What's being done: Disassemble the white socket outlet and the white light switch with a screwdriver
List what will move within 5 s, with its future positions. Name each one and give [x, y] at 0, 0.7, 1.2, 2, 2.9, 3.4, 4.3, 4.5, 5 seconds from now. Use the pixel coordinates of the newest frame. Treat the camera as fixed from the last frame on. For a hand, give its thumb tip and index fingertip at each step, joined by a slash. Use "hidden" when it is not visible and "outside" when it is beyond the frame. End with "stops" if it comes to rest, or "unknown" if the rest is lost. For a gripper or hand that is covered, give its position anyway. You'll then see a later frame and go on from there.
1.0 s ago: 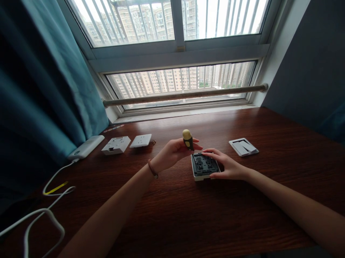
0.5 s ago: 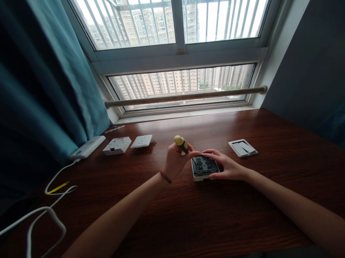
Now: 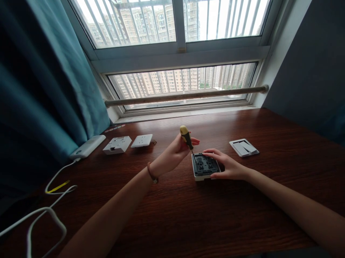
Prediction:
left hand: [195, 150]/[195, 136] [197, 148]/[193, 146] [197, 149]/[201, 139] [196, 151]/[196, 137] [196, 150]/[196, 135] [198, 150]/[195, 138] [195, 145]/[195, 144] stops

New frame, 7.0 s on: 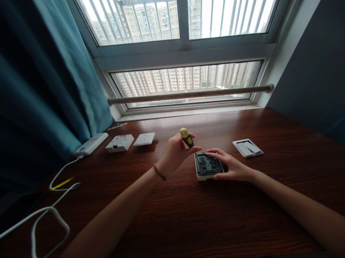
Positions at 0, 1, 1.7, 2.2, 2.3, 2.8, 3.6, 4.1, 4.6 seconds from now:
yellow and black screwdriver: [189, 143] [187, 144] [188, 144] [191, 141] [190, 143] [189, 140] [187, 142] [215, 168] [214, 170]
left hand: [201, 149]/[194, 139] [202, 150]/[200, 142] [202, 150]/[198, 144] [199, 149]/[197, 140] [200, 150]/[195, 140] [201, 149]/[199, 140] [200, 147]/[198, 141] [206, 162]/[213, 160] [211, 164]/[217, 159]

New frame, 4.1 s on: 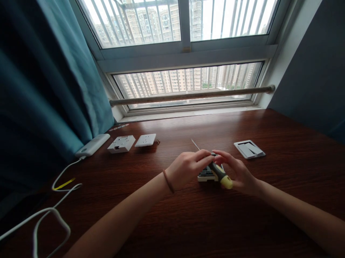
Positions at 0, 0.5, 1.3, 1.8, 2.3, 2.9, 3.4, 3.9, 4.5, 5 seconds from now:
yellow and black screwdriver: [216, 170] [216, 172] [227, 154] stops
small metal screw: hidden hidden hidden [200, 161] [171, 140] [166, 143] [163, 145] [163, 145] [163, 143] hidden
left hand: [208, 163]/[214, 162] [212, 166]/[218, 160] [201, 163]/[202, 162] [201, 160]/[201, 160] [172, 138]/[172, 139] [161, 142]/[163, 145] [156, 135]/[157, 136] [160, 143]/[159, 144] [162, 142]/[162, 144] [165, 144]/[162, 145]
right hand: [221, 182]/[213, 152] [222, 182]/[210, 151] [217, 158]/[215, 152] [215, 161]/[214, 153] stops

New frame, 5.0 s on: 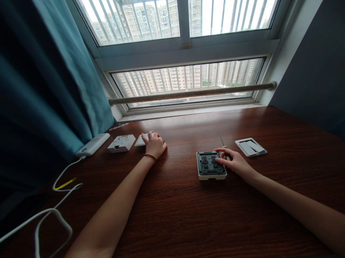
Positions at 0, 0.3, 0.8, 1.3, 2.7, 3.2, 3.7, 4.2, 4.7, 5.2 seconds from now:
yellow and black screwdriver: [227, 153] [229, 152] [242, 138] [254, 138] [222, 134] [234, 138] stops
left hand: [165, 142]/[163, 144] [171, 140]/[167, 139] [211, 182]/[213, 152] [215, 179]/[213, 153] stops
right hand: [216, 159]/[215, 152] [221, 152]/[217, 148] [233, 149]/[240, 131] [239, 139]/[240, 143] [220, 140]/[222, 116] [239, 130]/[234, 122] [238, 126]/[237, 119] stops

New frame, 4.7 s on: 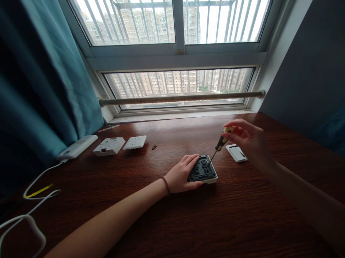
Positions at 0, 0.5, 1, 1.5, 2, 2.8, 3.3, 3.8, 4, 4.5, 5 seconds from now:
right hand: [223, 134]/[224, 126] [224, 133]/[224, 125] [226, 132]/[224, 121] [225, 133]/[224, 122] [230, 130]/[227, 119] [227, 132]/[223, 123] [226, 132]/[224, 124] [223, 136]/[223, 125] [223, 135]/[225, 121] stops

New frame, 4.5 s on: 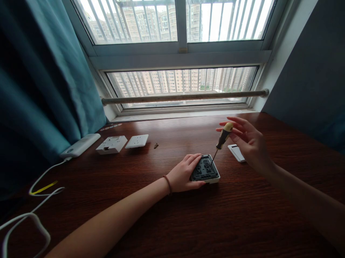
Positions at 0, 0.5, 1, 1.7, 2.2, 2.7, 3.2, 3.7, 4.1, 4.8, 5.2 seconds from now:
right hand: [228, 133]/[227, 120] [228, 134]/[227, 121] [228, 134]/[226, 121] [222, 138]/[228, 123] [224, 137]/[232, 123] [221, 139]/[226, 122] [224, 136]/[226, 122] [228, 133]/[227, 120] [229, 134]/[229, 122] [231, 133]/[229, 122] [226, 136]/[230, 122]

